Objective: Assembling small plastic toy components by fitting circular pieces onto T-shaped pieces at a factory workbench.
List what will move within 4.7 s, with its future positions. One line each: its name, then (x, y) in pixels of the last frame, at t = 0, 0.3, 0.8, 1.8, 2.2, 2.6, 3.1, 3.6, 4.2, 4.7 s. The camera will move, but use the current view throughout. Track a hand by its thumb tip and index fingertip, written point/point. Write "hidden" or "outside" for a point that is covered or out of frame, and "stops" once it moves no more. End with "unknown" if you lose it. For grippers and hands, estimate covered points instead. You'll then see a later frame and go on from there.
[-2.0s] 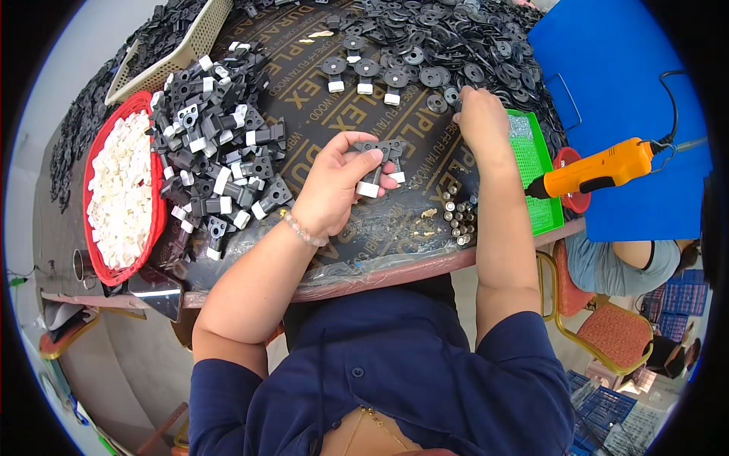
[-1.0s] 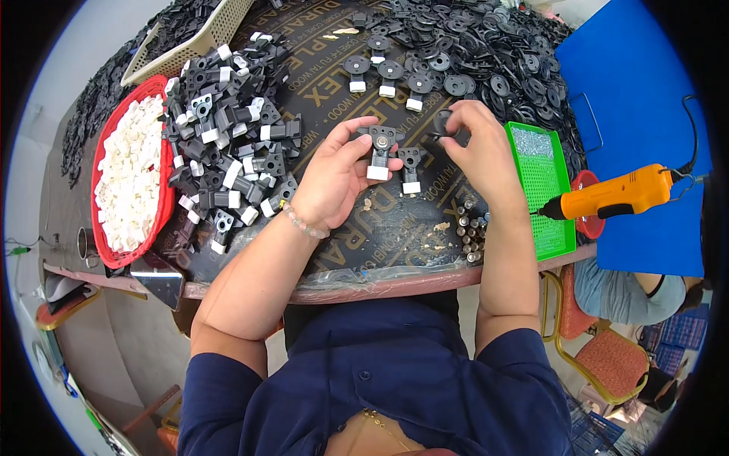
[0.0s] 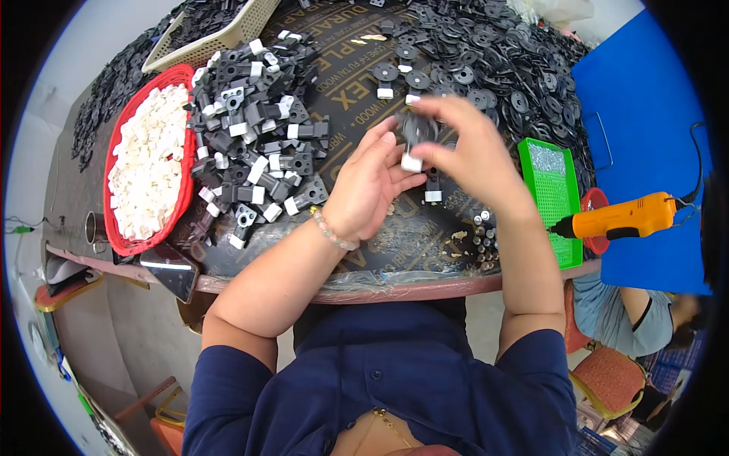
black T-shaped piece with white tip: (413, 148) (353, 83) stops
black plastic disc: (419, 129) (353, 70) stops
black T-shaped piece with white tip: (310, 131) (310, 131) (310, 131) (399, 143) (388, 138) (388, 139) (423, 175) (424, 182) (414, 171) (402, 158)
black plastic disc: hidden hidden hidden hidden hidden hidden hidden hidden (476, 99) (422, 131)
small metal bearing: hidden hidden hidden hidden hidden hidden (458, 179) (427, 167) hidden hidden
left hand: (391, 136)/(407, 126) (399, 144)/(414, 144) (435, 194)/(444, 171) (407, 149)/(398, 119) (392, 139)/(388, 116) (394, 140)/(389, 117) (426, 179)/(423, 149) (427, 177)/(426, 159) (414, 157)/(415, 146) (398, 141)/(403, 132)
right hand: (419, 148)/(414, 104) (355, 85)/(347, 58) (332, 142)/(317, 114) (488, 159)/(488, 154) (488, 217)/(486, 210) (482, 224)/(483, 217) (462, 188)/(465, 183) (511, 102)/(511, 94) (482, 102)/(488, 107) (421, 155)/(432, 115)

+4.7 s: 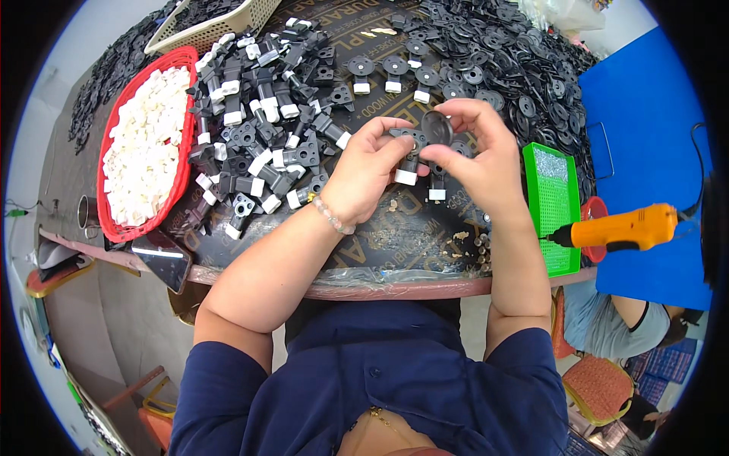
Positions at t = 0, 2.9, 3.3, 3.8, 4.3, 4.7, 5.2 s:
black T-shaped piece with white tip: (408, 154) (386, 47) stops
black plastic disc: (436, 128) (387, 37) stops
black T-shaped piece with white tip: hidden (425, 159) (419, 169) (409, 161) (410, 156) (410, 156) (407, 150)
small metal bearing: hidden (478, 180) (426, 160) (421, 156) (415, 153) (411, 151) (407, 145)
left hand: (407, 136)/(412, 128) (428, 157)/(426, 129) (420, 167)/(433, 142) (417, 152)/(421, 137) (407, 140)/(416, 129) (402, 139)/(415, 131) (391, 133)/(410, 126)
right hand: (430, 152)/(444, 113) (481, 188)/(481, 184) (443, 152)/(444, 149) (481, 132)/(492, 118) (482, 136)/(488, 121) (497, 128)/(488, 117) (481, 129)/(491, 122)

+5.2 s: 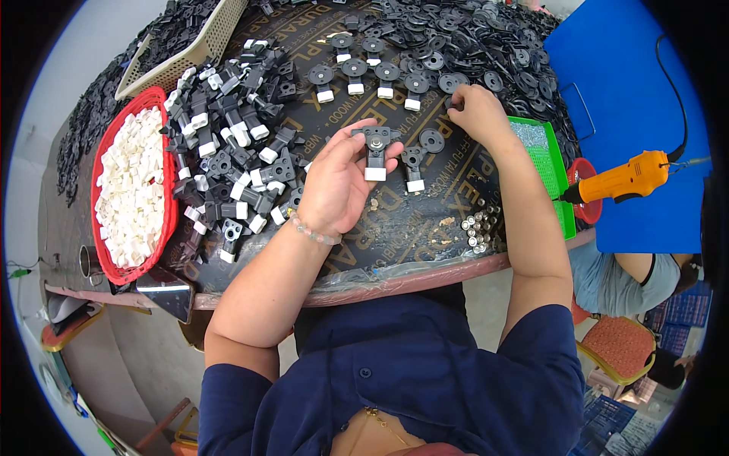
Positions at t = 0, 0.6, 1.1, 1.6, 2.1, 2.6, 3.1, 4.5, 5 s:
black T-shaped piece with white tip: (376, 149) (373, 155) (363, 108) (344, 112) stops
black plastic disc: (452, 105) (377, 140) (367, 90) (355, 94) (343, 97) stops
black T-shaped piece with white tip: (318, 163) (318, 163) (318, 163) (318, 163) (399, 140) (373, 133) (382, 148) (380, 151) (380, 160)
black plastic disc: (432, 140) (432, 140) (432, 140) (432, 140) (432, 140) (432, 140) (432, 140) (410, 125) (381, 142)
small metal bearing: hidden hidden hidden hidden hidden hidden (457, 178) (380, 144) hidden
left hand: (358, 135)/(376, 125) (356, 136)/(373, 120) (341, 138)/(329, 102) (410, 198)/(432, 179) (387, 153)/(386, 134) (376, 146)/(371, 123) (387, 159)/(376, 122) (361, 129)/(381, 120) (358, 131)/(379, 123)
right hand: (452, 113)/(460, 104) (389, 158)/(370, 121) (372, 104)/(367, 75) (344, 150)/(322, 122) (425, 130)/(414, 104) (484, 200)/(488, 199) (463, 183)/(465, 177) (424, 144)/(411, 106) (396, 160)/(376, 123)

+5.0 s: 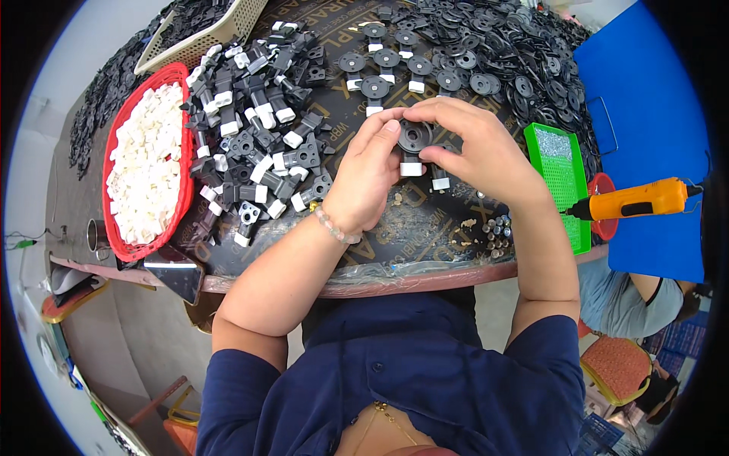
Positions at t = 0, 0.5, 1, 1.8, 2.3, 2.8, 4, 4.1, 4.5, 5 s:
black T-shaped piece with white tip: (410, 154) (414, 153) (410, 153) (409, 146) (420, 116) hidden (409, 107) stops
black plastic disc: (413, 136) (410, 135) (409, 131) (410, 125) (424, 101) hidden (411, 92) stops
black T-shaped piece with white tip: (301, 156) (301, 156) (301, 156) (301, 156) (301, 156) (301, 156) (418, 156) (414, 155) (427, 169) (416, 160)
small metal bearing: hidden hidden hidden hidden hidden hidden hidden (475, 183) (435, 161) (424, 149)
left hand: (390, 122)/(411, 116) (393, 122)/(408, 113) (390, 119)/(407, 108) (382, 114)/(407, 106) (388, 125)/(385, 111) (457, 199)/(469, 186) (434, 164)/(430, 133) (431, 165)/(422, 133) (442, 178)/(437, 142) (426, 151)/(428, 135)
right hand: (426, 156)/(410, 116) (425, 154)/(406, 114) (426, 152)/(402, 110) (419, 145)/(402, 107) (424, 110)/(419, 86) (364, 147)/(351, 110) (485, 193)/(490, 190) (480, 185)/(483, 182) (445, 158)/(446, 158) (478, 87)/(482, 76)

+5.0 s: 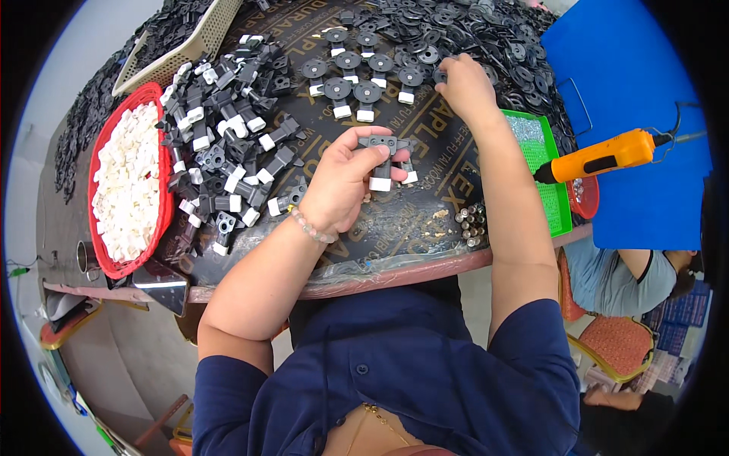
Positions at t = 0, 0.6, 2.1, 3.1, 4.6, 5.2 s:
black T-shaped piece with white tip: (382, 158) (376, 142) hidden (398, 119) stops
black plastic disc: (441, 76) (407, 109) hidden (402, 105) stops
black T-shaped piece with white tip: (280, 133) (280, 133) (280, 133) (388, 147) (358, 137) (365, 132)
small metal bearing: (386, 147) (372, 136) hidden hidden hidden hidden
small metal bearing: hidden hidden hidden (476, 207) hidden (360, 124)
left hand: (388, 148)/(390, 132) (356, 128)/(372, 113) (426, 197)/(436, 179) (403, 166)/(394, 121) (360, 125)/(356, 112) (349, 117)/(355, 107)
right hand: (441, 81)/(444, 69) (417, 116)/(420, 114) (328, 135)/(307, 104) (484, 209)/(483, 204) (470, 90)/(464, 79) (449, 110)/(443, 105)

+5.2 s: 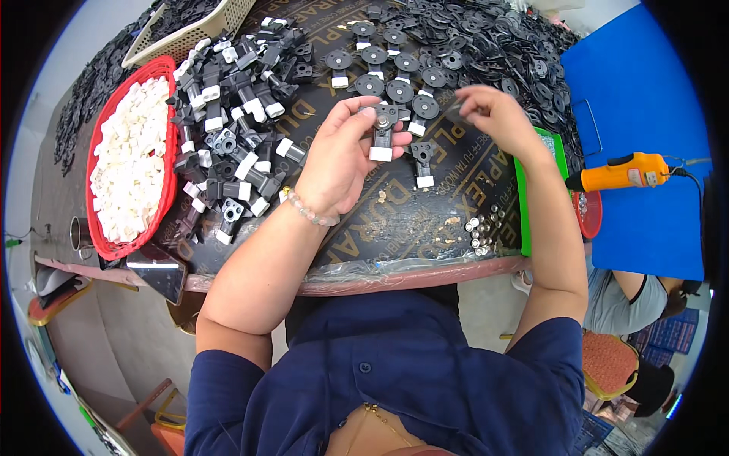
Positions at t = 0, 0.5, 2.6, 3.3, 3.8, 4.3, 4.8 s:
black T-shaped piece with white tip: (384, 129) (389, 129) (453, 110) stops
black T-shaped piece with white tip: (294, 152) (294, 152) (312, 145) (415, 156) (415, 159) (423, 173) (411, 165)
small metal bearing: hidden hidden hidden hidden (482, 193) (432, 164) hidden
left hand: (375, 113)/(380, 102) (371, 114)/(386, 103) (420, 188)/(443, 164) (425, 173)/(418, 119) (427, 173)/(419, 124) (426, 184)/(429, 142) (415, 155)/(419, 140)
right hand: (469, 117)/(463, 112) (464, 131)/(465, 107) (338, 159)/(320, 148) (495, 212)/(496, 207) (490, 195)/(491, 192) (443, 167)/(439, 162) (505, 90)/(500, 79)

